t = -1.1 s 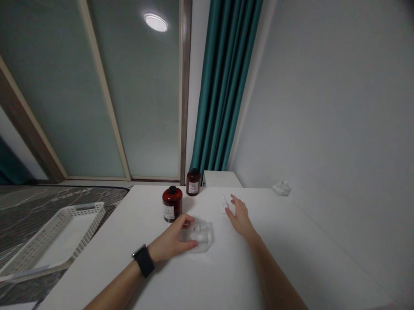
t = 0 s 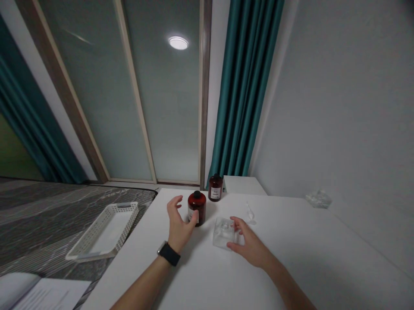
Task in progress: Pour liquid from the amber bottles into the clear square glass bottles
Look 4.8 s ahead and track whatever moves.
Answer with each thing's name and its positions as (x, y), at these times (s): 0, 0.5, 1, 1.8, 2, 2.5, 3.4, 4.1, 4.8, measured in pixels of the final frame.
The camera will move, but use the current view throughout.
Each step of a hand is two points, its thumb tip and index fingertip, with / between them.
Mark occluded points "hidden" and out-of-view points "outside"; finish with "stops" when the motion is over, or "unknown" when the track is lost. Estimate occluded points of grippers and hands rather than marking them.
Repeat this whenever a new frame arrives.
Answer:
amber bottle with white label: (197, 208) (198, 212) (200, 227) (197, 229) (196, 230) (197, 231) (200, 232) (204, 234) (203, 233)
clear square glass bottle: (224, 233) (224, 228) (224, 225) (217, 222) hidden hidden hidden hidden hidden
black screw cap: (197, 194) (200, 197) (201, 211) (201, 212) (199, 212) (199, 213) (203, 215) stops
left hand: (194, 210)/(183, 197) (204, 217)/(197, 201) (200, 238)/(201, 215) (201, 241)/(200, 216) (200, 241)/(199, 217) (201, 242)/(198, 220) (205, 246)/(204, 220) stops
right hand: (230, 243)/(230, 220) (229, 237)/(230, 216) (228, 232)/(229, 215) (209, 218)/(212, 198) (195, 211)/(200, 195) (196, 212)/(197, 213) (201, 219)/(203, 202) (217, 215)/(217, 199) (207, 223)/(213, 201)

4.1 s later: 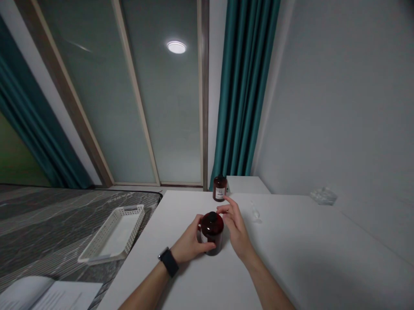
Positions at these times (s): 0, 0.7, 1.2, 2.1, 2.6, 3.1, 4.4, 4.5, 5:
right hand: (224, 214)/(223, 199) (214, 223)/(219, 201) (213, 225)/(217, 203) (212, 221)/(210, 213) (217, 218)/(215, 213) (219, 217)/(221, 214) (217, 222)/(215, 218) (218, 220)/(217, 215) (218, 219)/(221, 219)

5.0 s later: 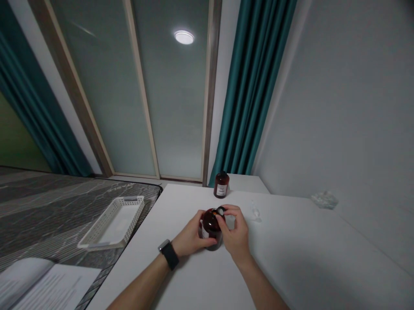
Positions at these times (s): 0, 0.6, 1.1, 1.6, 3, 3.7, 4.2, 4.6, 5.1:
amber bottle with white label: (212, 229) (212, 229) (214, 228) (214, 229) (213, 231) (221, 238) (223, 238) (223, 238) (233, 247)
black screw cap: (221, 211) (222, 213) (234, 212) (259, 224) stops
left hand: (215, 242)/(214, 217) (215, 242)/(214, 217) (217, 242)/(215, 216) (216, 239)/(214, 215) (201, 220)/(209, 215) (195, 225)/(211, 239) (196, 218)/(213, 227) (191, 217)/(212, 223) (208, 221)/(211, 219)
right hand: (221, 215)/(223, 215) (222, 217)/(224, 222) (233, 217)/(233, 207) (261, 228)/(255, 214) (223, 230)/(219, 221) (221, 244)/(233, 219) (227, 241)/(232, 222) (221, 242)/(232, 221) (237, 253)/(241, 228)

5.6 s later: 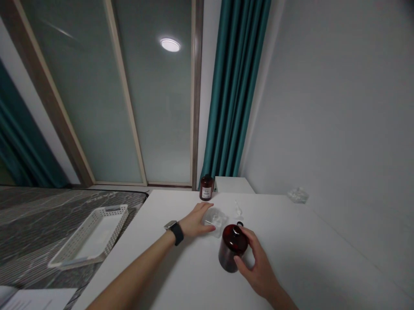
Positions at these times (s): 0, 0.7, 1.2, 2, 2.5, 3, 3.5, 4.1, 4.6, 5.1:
amber bottle with white label: (232, 247) (224, 234) (217, 222) (220, 225) stops
clear square glass bottle: (215, 220) (198, 221) (192, 220) (192, 220) (193, 220) (192, 220) (194, 222) (194, 224) stops
left hand: (213, 229)/(215, 206) (196, 227)/(196, 211) (191, 226)/(190, 210) (190, 229)/(188, 209) (191, 230)/(188, 210) (192, 228)/(187, 213) (195, 232)/(189, 216) (193, 232)/(191, 216) (195, 237)/(193, 223) (193, 235)/(191, 219)
right hand: (238, 254)/(240, 230) (228, 239)/(229, 217) (217, 221)/(220, 204) (215, 228)/(222, 208) (215, 229)/(223, 208) (216, 230)/(226, 209) (214, 230)/(227, 209) (215, 229)/(227, 209) (217, 231)/(225, 208) (216, 232)/(221, 209)

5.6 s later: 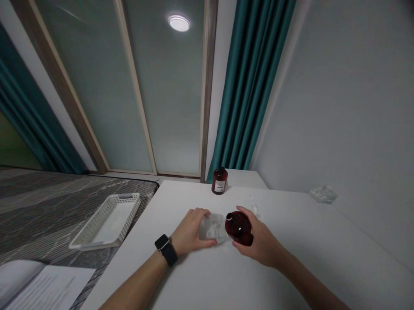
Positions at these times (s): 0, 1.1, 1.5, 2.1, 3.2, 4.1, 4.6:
amber bottle with white label: (239, 228) (243, 233) (244, 235) (246, 235) (245, 234) (244, 230) (245, 230)
left hand: (214, 243)/(212, 218) (218, 246)/(214, 220) (219, 245)/(218, 218) (221, 248)/(219, 214) (221, 252)/(218, 221) (220, 249)/(217, 220) (221, 249)/(218, 220)
right hand: (238, 242)/(236, 209) (245, 246)/(235, 214) (247, 251)/(234, 218) (250, 251)/(234, 218) (250, 251)/(231, 217) (250, 248)/(230, 215) (250, 248)/(231, 215)

